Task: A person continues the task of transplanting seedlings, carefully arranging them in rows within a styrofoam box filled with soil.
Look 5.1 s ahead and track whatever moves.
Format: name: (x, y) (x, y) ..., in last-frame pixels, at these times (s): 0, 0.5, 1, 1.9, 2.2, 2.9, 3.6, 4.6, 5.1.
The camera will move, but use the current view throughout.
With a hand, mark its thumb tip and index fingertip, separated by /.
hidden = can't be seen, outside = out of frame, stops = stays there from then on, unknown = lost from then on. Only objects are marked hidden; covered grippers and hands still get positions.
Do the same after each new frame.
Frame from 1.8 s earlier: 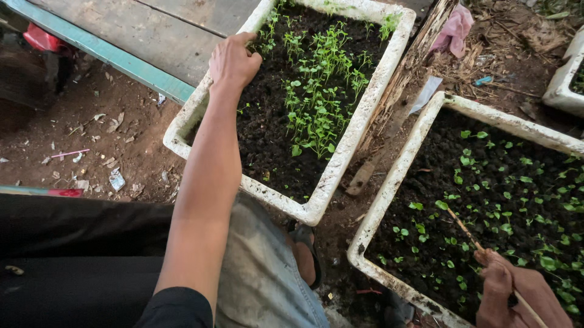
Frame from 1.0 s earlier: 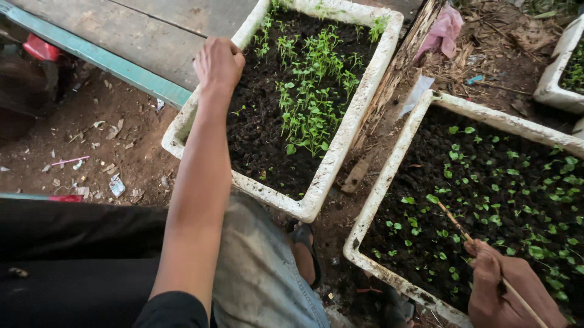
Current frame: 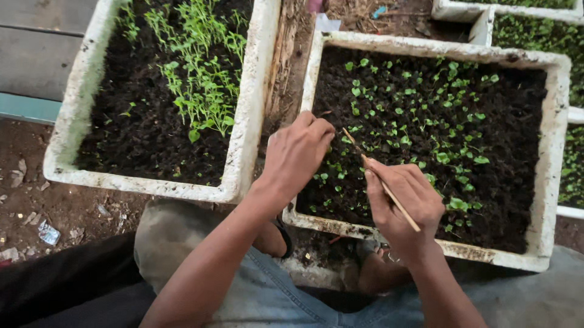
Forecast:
thin wooden stick: (381, 180) (359, 180) (351, 177) (354, 206) (359, 201) (364, 200) (363, 201) (395, 159) (378, 142)
left hand: (331, 135)/(330, 135) (328, 136)/(327, 136) (318, 132)/(330, 119) (106, 49)/(106, 39) (135, 44)/(123, 32) (119, 51)/(121, 52) (114, 71)/(113, 57) (288, 108)/(295, 97) (328, 117)/(327, 113)
right hand: (368, 169)/(368, 165) (350, 171)/(348, 164) (349, 171)/(343, 159) (345, 201)/(345, 192) (352, 202)/(352, 186) (356, 198)/(356, 186) (351, 199)/(352, 185) (379, 149)/(375, 144) (362, 130)/(359, 128)

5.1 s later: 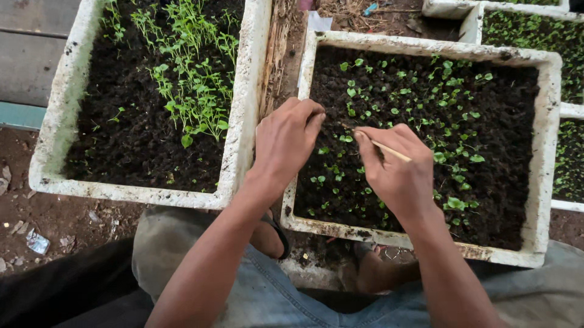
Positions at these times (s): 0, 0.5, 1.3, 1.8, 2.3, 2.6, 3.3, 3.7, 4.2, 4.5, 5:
thin wooden stick: (375, 143) (399, 149) (364, 162) (378, 170) (399, 170) (404, 171) (401, 171) (409, 169) (416, 176) (405, 174) (388, 169)
tiny green seedling: hidden hidden hidden hidden hidden hidden hidden hidden (373, 153) (380, 162) (356, 160)
left hand: (323, 118)/(322, 114) (329, 123)/(329, 118) (328, 124)/(328, 112) (194, 60)/(198, 50) (104, 60)/(103, 51) (121, 61)/(123, 60) (117, 56)/(120, 56) (106, 50)/(113, 49) (369, 164)/(372, 164) (373, 169)/(376, 162) (345, 167)/(347, 158)
right hand: (359, 131)/(356, 129) (381, 131)/(381, 129) (359, 154)/(353, 147) (364, 161)/(363, 155) (382, 158)/(388, 148) (386, 159)/(391, 148) (388, 155)/(389, 151) (395, 162)/(396, 146) (384, 186)/(396, 163) (390, 168)/(389, 163) (366, 164)/(370, 158)

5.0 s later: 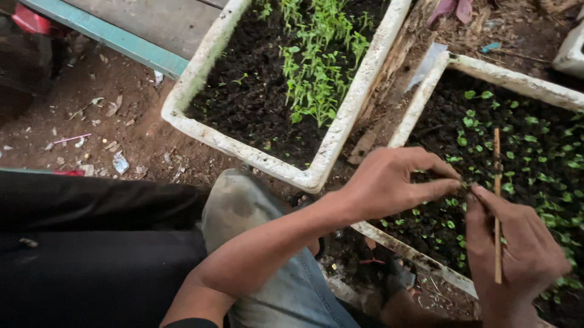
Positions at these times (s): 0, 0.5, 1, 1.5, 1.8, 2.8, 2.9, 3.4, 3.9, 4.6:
thin wooden stick: (497, 206) (556, 204) (526, 198) (481, 156) (523, 177) (475, 181) (467, 181) (501, 199) (507, 201) (511, 199)
tiny green seedling: (465, 185) (449, 133) (445, 125) (451, 126) (462, 127) hidden hidden hidden hidden hidden
tiny green seedling: (240, 79) (240, 79) (240, 79) (240, 79) (240, 79) (240, 79) (240, 79) (240, 79) (244, 77) (440, 132)
left hand: (457, 187)/(457, 179) (446, 137)/(445, 130) (438, 128)/(437, 122) (445, 129)/(445, 125) (455, 130)/(454, 126) (439, 130)/(442, 121) (426, 128)/(427, 119) (206, 75)/(214, 61) (241, 84)/(240, 76) (418, 136)/(426, 133)
right hand: (471, 193)/(479, 189) (548, 203)/(558, 174) (512, 192)/(515, 171) (472, 146)/(469, 141) (513, 159)/(509, 154) (468, 170)/(466, 159) (461, 167)/(463, 157) (492, 181)/(491, 173) (498, 183)/(501, 180) (477, 200)/(484, 186)

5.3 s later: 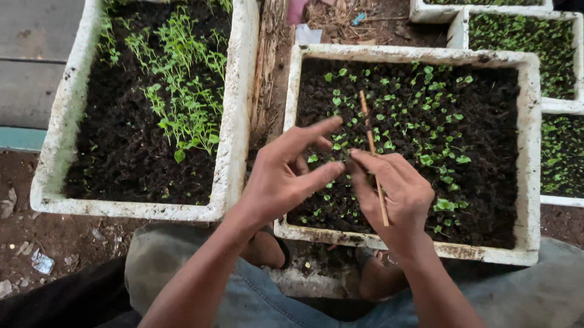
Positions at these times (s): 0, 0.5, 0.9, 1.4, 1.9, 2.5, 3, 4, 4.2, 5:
thin wooden stick: (374, 158) (384, 146) (369, 128) (360, 126) (357, 131) (350, 134) (347, 135) (378, 142) (375, 145) (368, 144)
tiny green seedling: (348, 160) (314, 123) (316, 96) (326, 98) (328, 98) hidden hidden hidden hidden hidden
left hand: (339, 168)/(334, 118) (307, 130)/(310, 124) (317, 102)/(312, 101) (322, 102)/(320, 103) (323, 103)/(321, 102) (321, 104)/(319, 93) (206, 63)/(209, 47) (90, 149)/(94, 153) (65, 147)/(59, 134) (108, 67)/(105, 68)
right hand: (349, 161)/(351, 153) (371, 145)/(367, 127) (357, 120)/(354, 113) (350, 119)/(348, 111) (346, 127)/(345, 118) (340, 125)/(337, 118) (335, 133)/(336, 124) (368, 129)/(368, 123) (365, 129)/(364, 124) (359, 130)/(359, 127)

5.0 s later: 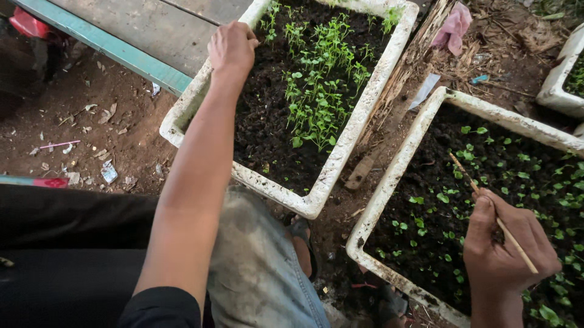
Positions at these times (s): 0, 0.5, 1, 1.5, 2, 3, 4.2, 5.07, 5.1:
thin wooden stick: (493, 212) (493, 212) (493, 211) (498, 210) (519, 214) (498, 186) (490, 190) (492, 204) (494, 205)
left hand: (257, 43)/(254, 43) (262, 44)/(259, 39) (260, 40)/(260, 42) (252, 37)/(255, 39) (310, 34)/(307, 34) (456, 143)/(452, 139) (376, 49)/(380, 51) (256, 50)/(264, 50) (253, 52)/(264, 52)
right hand: (490, 195)/(489, 191) (486, 196)/(486, 191) (491, 193)/(487, 190) (495, 196)/(491, 191) (516, 201)/(512, 196) (492, 177)/(494, 168) (482, 176)/(483, 171) (487, 190)/(491, 185) (488, 191)/(491, 186)

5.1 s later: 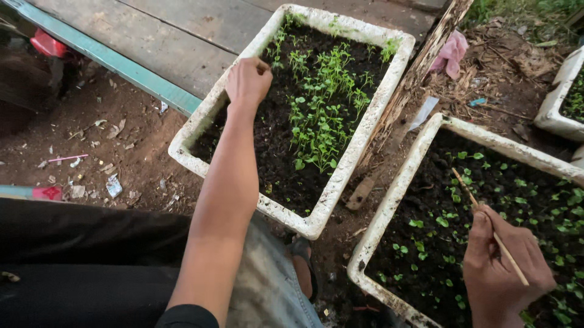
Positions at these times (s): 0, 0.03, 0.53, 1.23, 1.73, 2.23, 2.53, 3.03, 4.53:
thin wooden stick: (490, 226) (491, 227) (494, 228) (494, 227) (499, 222) (543, 224) (539, 225) (515, 217) (514, 172)
tiny green seedling: hidden hidden hidden hidden hidden (482, 199) (487, 208) (478, 205) (463, 141)
left hand: (263, 74)/(271, 74) (260, 76)/(270, 76) (267, 60)/(265, 62) (265, 56)/(265, 57) (280, 47)/(273, 52) (485, 207)/(481, 200) (478, 209)/(477, 202) (467, 206)/(475, 196) (456, 141)/(453, 141)
right hand: (485, 212)/(488, 207) (485, 213)/(488, 208) (489, 212)/(490, 208) (488, 213)/(488, 208) (493, 209)/(493, 204) (481, 218)/(506, 208) (495, 216)/(502, 211) (481, 215)/(483, 210) (510, 162)/(498, 161)

